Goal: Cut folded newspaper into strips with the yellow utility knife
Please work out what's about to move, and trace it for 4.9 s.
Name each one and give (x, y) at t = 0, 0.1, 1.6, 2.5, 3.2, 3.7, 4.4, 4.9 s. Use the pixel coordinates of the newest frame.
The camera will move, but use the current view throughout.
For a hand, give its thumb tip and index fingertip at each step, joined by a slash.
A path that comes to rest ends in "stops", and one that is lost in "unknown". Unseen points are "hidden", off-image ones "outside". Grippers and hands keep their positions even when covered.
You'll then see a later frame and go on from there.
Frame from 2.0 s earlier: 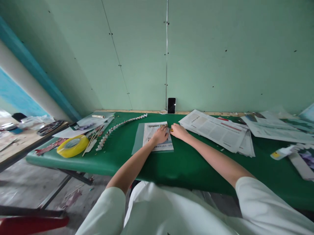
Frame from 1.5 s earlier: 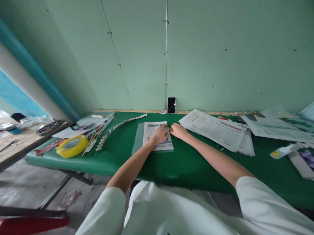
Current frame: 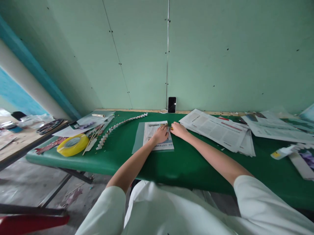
yellow utility knife: (172, 129) (172, 129) (173, 134) (173, 134) (173, 134) (175, 138) (174, 133) (174, 133)
folded newspaper with photos: (158, 136) (158, 136) (157, 143) stops
right hand: (171, 129)/(172, 129) (171, 129)/(172, 129) (172, 135)/(173, 136) (171, 135)/(173, 135) (172, 135)/(173, 135) (172, 139)/(174, 139) (172, 135)/(173, 134) (172, 134)/(173, 134)

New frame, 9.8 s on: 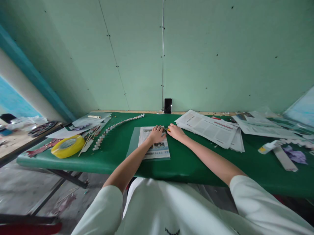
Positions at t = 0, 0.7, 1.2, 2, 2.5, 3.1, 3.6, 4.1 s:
yellow utility knife: (169, 131) (169, 130) (169, 130) (169, 129) (172, 128) (179, 130) stops
left hand: (165, 134)/(164, 129) (165, 134)/(164, 128) (165, 134)/(164, 128) (165, 135)/(164, 129) (164, 133)/(163, 127) (156, 129)/(158, 124) (155, 126)/(154, 120) (154, 130)/(153, 121)
right hand: (168, 131)/(169, 132) (167, 130)/(169, 131) (167, 130)/(169, 131) (167, 129)/(168, 130) (170, 128)/(170, 128) (162, 131)/(164, 130) (156, 136)/(155, 135) (166, 131)/(166, 129)

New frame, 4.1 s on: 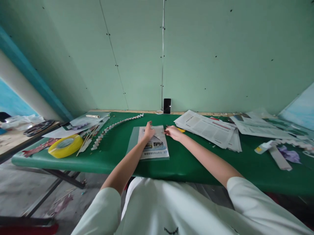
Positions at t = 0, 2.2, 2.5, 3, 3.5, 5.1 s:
folded newspaper with photos: (153, 142) (152, 142) (152, 142) (151, 142) (147, 142) (138, 143)
folded newspaper sheet with dense text: hidden (159, 128) (159, 128) (159, 128) (164, 129) (154, 142)
left hand: (153, 130)/(152, 121) (147, 127)/(149, 120) (145, 126)/(148, 119) (145, 126)/(147, 119) (143, 125)/(144, 119) (135, 127)/(135, 127)
right hand: (164, 131)/(165, 129) (159, 133)/(161, 128) (159, 133)/(161, 129) (159, 134)/(161, 132) (165, 121)/(166, 122) (156, 131)/(158, 129)

